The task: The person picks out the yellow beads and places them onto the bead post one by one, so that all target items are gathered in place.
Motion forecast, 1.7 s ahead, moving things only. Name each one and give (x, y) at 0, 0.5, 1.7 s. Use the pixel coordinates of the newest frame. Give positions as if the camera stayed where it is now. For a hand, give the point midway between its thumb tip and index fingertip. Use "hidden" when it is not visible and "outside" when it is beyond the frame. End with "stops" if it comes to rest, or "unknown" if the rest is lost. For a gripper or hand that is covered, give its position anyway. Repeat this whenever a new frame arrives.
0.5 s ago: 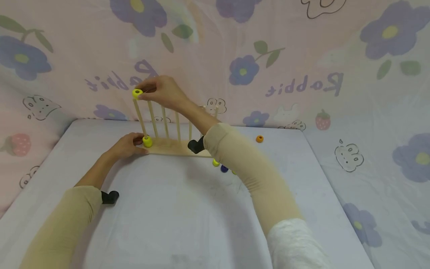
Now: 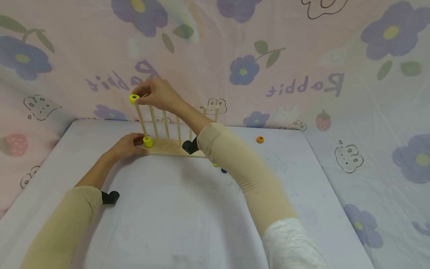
yellow bead: (134, 99) (135, 101) (146, 137)
right hand: (133, 98) (134, 100) (141, 87)

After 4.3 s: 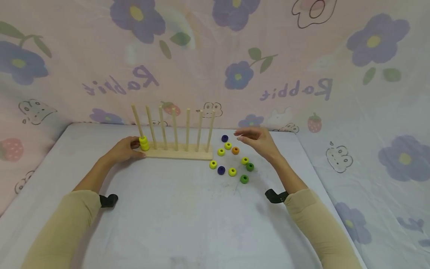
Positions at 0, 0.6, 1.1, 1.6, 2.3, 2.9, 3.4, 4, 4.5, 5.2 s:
yellow bead: (245, 161) (245, 161) (245, 161) (245, 161) (242, 162) (242, 161) (243, 155) (241, 146) (239, 135) (230, 119)
right hand: (239, 136) (245, 148) (249, 155) (249, 158) (244, 162) (243, 161) (243, 156) (241, 146) (239, 134) (231, 119)

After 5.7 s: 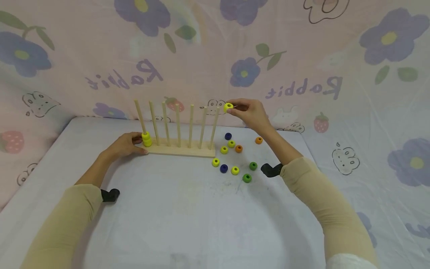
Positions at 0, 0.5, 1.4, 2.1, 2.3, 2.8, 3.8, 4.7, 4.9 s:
yellow bead: (228, 107) (220, 99) (186, 95) (165, 92) (159, 92) (144, 92) (135, 98) (145, 133) (145, 133)
right hand: (229, 107) (220, 99) (185, 93) (165, 92) (158, 92) (144, 91) (135, 98) (136, 99) (136, 96)

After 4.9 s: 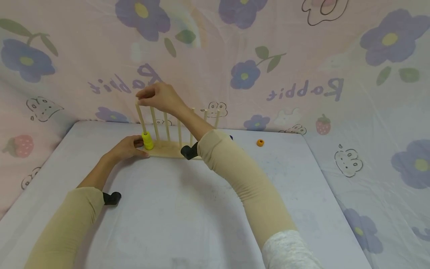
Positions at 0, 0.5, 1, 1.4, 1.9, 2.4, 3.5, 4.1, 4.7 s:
right hand: (137, 99) (142, 88) (172, 82) (193, 83) (209, 90) (223, 100) (237, 129) (240, 140) (237, 145)

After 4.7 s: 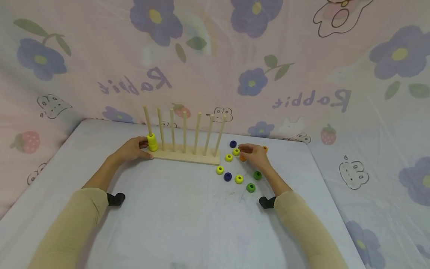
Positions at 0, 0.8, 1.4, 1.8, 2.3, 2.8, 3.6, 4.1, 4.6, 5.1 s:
yellow bead: (236, 152) (236, 152) (236, 151) (237, 149) (239, 142) (239, 133) (239, 117) (234, 110) (221, 105) (205, 102)
right hand: (241, 150) (238, 151) (238, 151) (239, 148) (240, 142) (241, 132) (241, 116) (236, 110) (223, 104) (205, 100)

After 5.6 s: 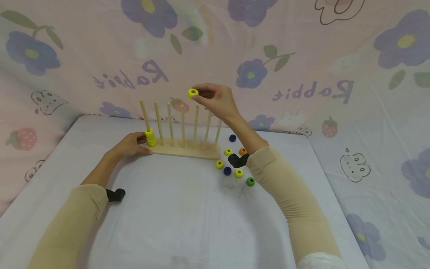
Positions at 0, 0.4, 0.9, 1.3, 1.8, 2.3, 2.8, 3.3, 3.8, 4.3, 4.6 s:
yellow bead: (193, 93) (180, 93) (168, 93) (156, 92) (149, 93) (141, 95) (140, 96) (140, 100) (147, 128) stops
right hand: (194, 93) (180, 93) (167, 92) (156, 91) (147, 92) (140, 93) (140, 95) (140, 99) (142, 98) (143, 93) (148, 90)

